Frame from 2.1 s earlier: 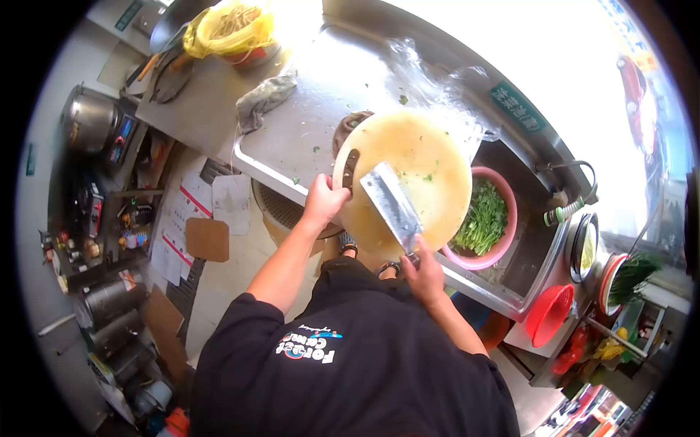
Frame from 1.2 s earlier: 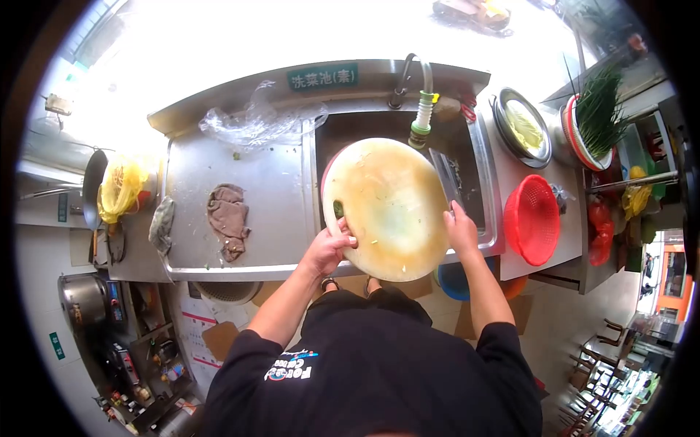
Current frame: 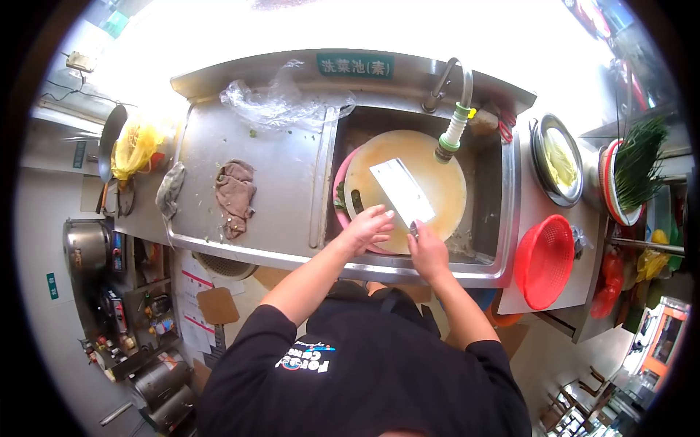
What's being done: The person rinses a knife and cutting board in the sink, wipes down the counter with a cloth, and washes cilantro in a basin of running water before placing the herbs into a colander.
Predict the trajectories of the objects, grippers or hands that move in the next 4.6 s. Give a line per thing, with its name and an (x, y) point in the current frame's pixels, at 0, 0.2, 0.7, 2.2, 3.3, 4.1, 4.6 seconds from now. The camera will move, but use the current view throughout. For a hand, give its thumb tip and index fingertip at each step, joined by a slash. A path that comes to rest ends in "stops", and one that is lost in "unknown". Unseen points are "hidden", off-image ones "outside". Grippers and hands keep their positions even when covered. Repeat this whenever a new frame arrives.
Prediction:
cleaver with red-brown handle: (402, 192) (382, 189) (374, 196) (409, 193) (402, 190) stops
left hand: (388, 214)/(388, 213) (390, 203)/(394, 198) (372, 205)/(377, 203) (362, 189)/(360, 186) (347, 213)/(351, 210) (234, 206)/(229, 197) (172, 198)/(161, 185)
right hand: (411, 237)/(417, 222) (433, 218)/(433, 212) (458, 100)/(453, 95) (428, 234)/(426, 220) (431, 152)/(427, 150) (467, 132)/(470, 121) (430, 234)/(431, 225)

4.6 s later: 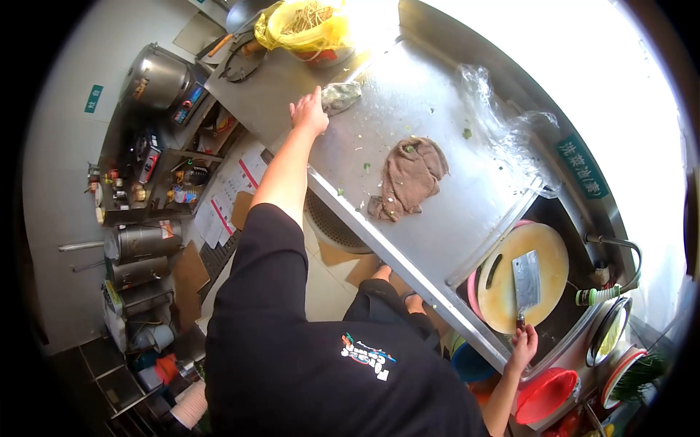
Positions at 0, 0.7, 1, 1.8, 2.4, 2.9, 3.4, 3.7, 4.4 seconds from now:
brown cloth: (410, 177) (410, 177) (410, 177) (418, 165) (311, 132) (313, 147) (431, 174) (310, 126) (351, 90)
gray-green rag: (337, 98) (247, 108) (270, 117) stops
clear plastic bag: (504, 129) (504, 129) (504, 129) (511, 130) (516, 57) (508, 109) (536, 130) (536, 130) (546, 131)
left hand: (323, 114)/(317, 90) (244, 117)/(231, 107) (304, 115)/(299, 105) (412, 174)/(414, 154) (302, 139)/(285, 110) (327, 163)/(311, 146) (426, 185)/(423, 167) (316, 132)/(305, 125) (349, 87)/(339, 79)
right hand: (524, 333)/(528, 325) (435, 237)/(432, 227) (444, 251)/(443, 240) (517, 137)/(516, 134) (537, 56)/(537, 43) (550, 117)/(549, 101) (575, 154)/(575, 137) (575, 160)/(576, 144) (583, 164)/(586, 148)

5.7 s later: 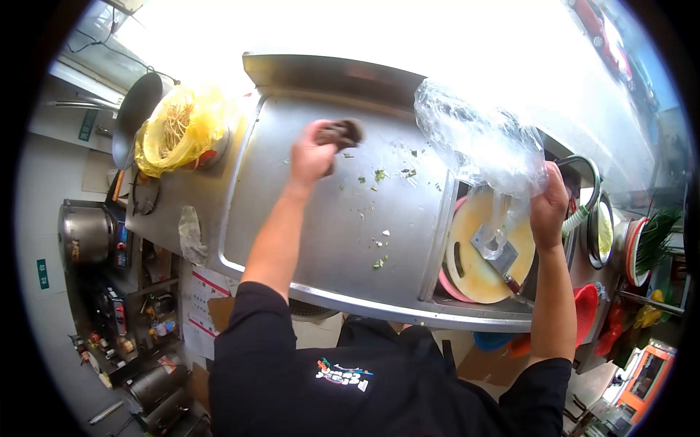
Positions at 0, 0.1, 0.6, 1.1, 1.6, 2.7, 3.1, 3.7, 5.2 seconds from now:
brown cloth: (340, 135) (304, 140) (419, 164) (315, 196) (354, 208) (405, 250) (423, 168) hidden (445, 168)
clear plastic bag: (479, 144) (480, 145) (496, 156) (482, 150) (498, 165) (509, 172) (517, 176) (529, 186) (339, 154)
left hand: (333, 147)/(334, 127) (300, 148)/(298, 130) (410, 169)/(417, 156) (328, 211)/(321, 195) (360, 225)/(348, 206) (434, 259)/(416, 250) (452, 174)/(436, 164) (490, 160)/(485, 147) (323, 151)/(331, 143)
right hand: (530, 177)/(531, 162) (531, 180)/(533, 166) (543, 200)/(545, 187) (536, 195)/(537, 184) (562, 216)/(564, 207) (564, 222)/(567, 209) (569, 226)/(574, 214) (575, 235)/(578, 224) (507, 307)/(504, 301)

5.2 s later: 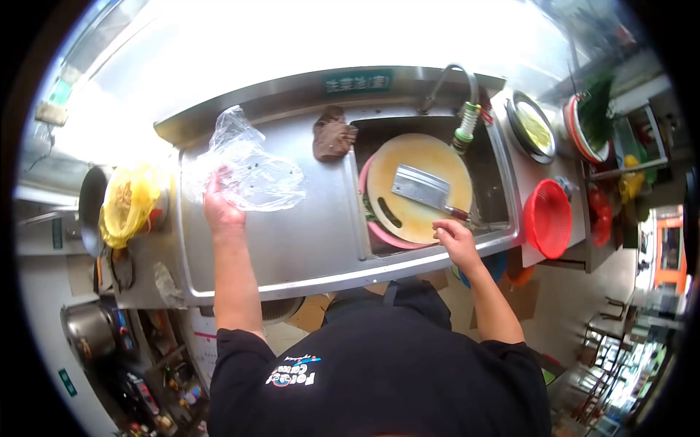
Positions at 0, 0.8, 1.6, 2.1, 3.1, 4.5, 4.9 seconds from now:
round yellowish cutting board: (420, 188) (423, 188) (431, 191) (319, 244) (284, 244) stops
cleaver with red-brown handle: (421, 187) (424, 188) (444, 181) (372, 208) (284, 249) stops
clear plastic bag: (246, 169) (296, 122) stops
pink plastic basin: (367, 202) (367, 202) (367, 202) (367, 202) (408, 197) stops
left hand: (217, 170)/(222, 161) (397, 217)/(389, 218) (422, 213)/(421, 201) (281, 294)/(282, 277) (280, 276)/(278, 271) (414, 266)/(411, 258) (409, 250)/(407, 244)
right hand: (440, 230)/(435, 226) (451, 214)/(451, 206) (477, 215)/(478, 207) (424, 245)/(423, 233) (435, 218)/(439, 213) (400, 213)/(398, 188) (409, 203)/(411, 182)

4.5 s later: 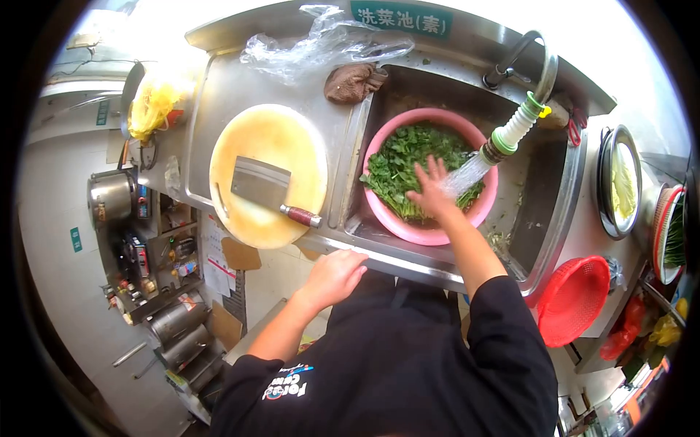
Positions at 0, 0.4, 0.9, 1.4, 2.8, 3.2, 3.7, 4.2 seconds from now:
left hand: (365, 270)/(366, 258) (367, 249)/(371, 240) (369, 236)/(373, 230) (402, 205)/(402, 195) (415, 203)/(419, 188) (408, 189)/(397, 177) (405, 183)/(397, 175) (411, 185)/(403, 175)
right hand: (409, 193)/(422, 163) (430, 185)/(443, 162) (404, 182)/(405, 160) (434, 178)/(437, 158) (439, 180)/(462, 166) (436, 184)/(453, 166) (439, 179)/(460, 164) (438, 179)/(454, 164)

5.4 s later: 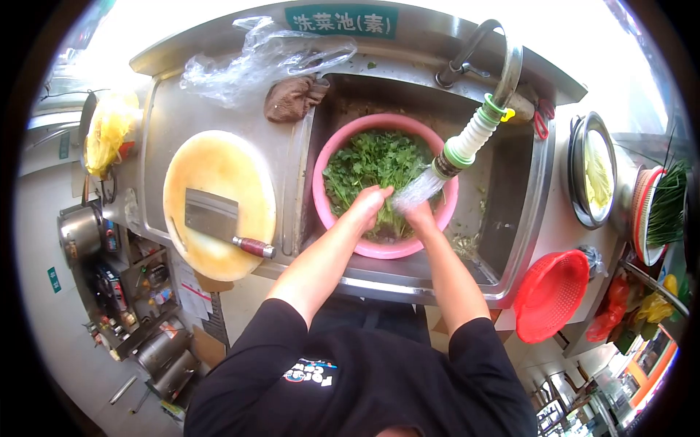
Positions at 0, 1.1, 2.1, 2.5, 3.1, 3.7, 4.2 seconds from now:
right hand: (398, 196)/(400, 185) (454, 61)/(458, 49) (410, 194)/(419, 181) (414, 188)/(426, 179) (395, 194)/(413, 179) (412, 195)/(414, 179) (383, 202)/(386, 192)

